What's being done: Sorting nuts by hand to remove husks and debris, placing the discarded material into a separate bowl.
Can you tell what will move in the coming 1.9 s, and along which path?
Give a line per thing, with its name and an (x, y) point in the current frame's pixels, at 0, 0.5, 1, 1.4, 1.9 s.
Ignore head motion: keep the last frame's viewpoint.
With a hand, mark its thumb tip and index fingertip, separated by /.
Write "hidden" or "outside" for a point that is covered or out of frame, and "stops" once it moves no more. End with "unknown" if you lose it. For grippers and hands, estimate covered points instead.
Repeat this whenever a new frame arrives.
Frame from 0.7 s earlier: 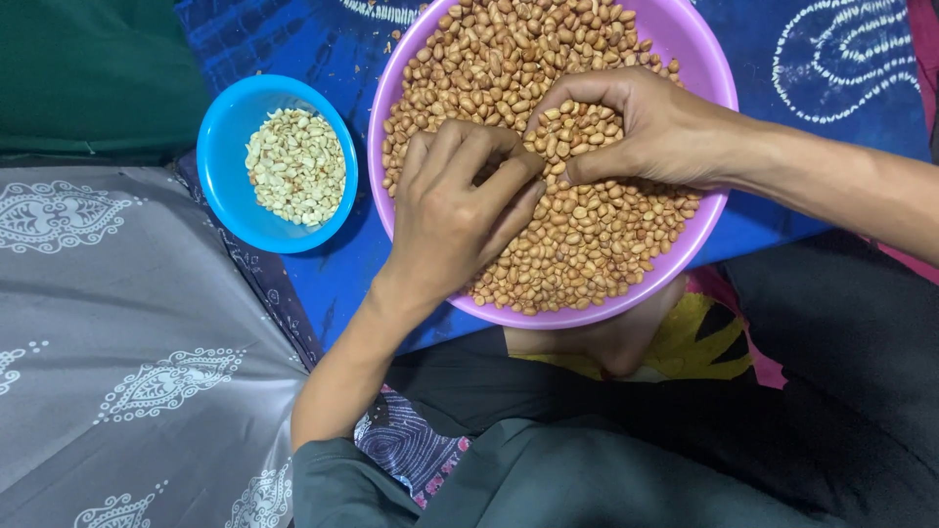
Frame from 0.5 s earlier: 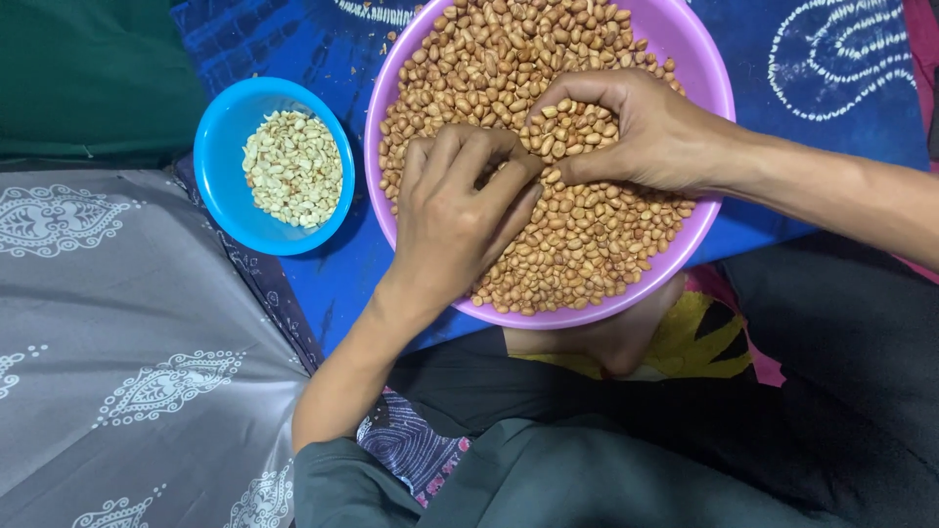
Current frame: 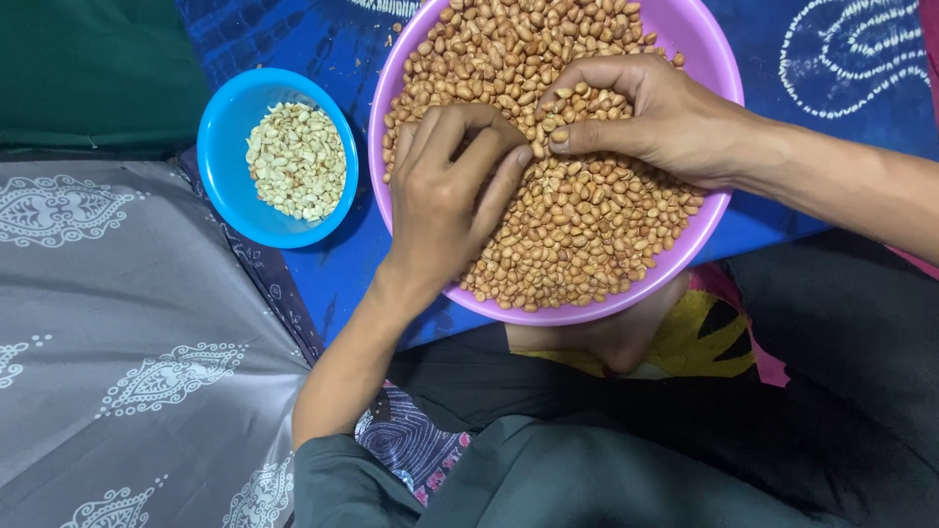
small handful of brown peanuts: (581, 107) (582, 101) (577, 96) (582, 90) (584, 86)
left hand: (526, 149)/(516, 146) (546, 190)/(546, 172) (539, 178)/(540, 167) (509, 162)/(507, 152) (495, 140)/(496, 137)
right hand: (568, 147)/(543, 113) (574, 131)/(546, 114) (584, 125)/(552, 104) (592, 120)/(562, 105) (593, 115)/(565, 103)

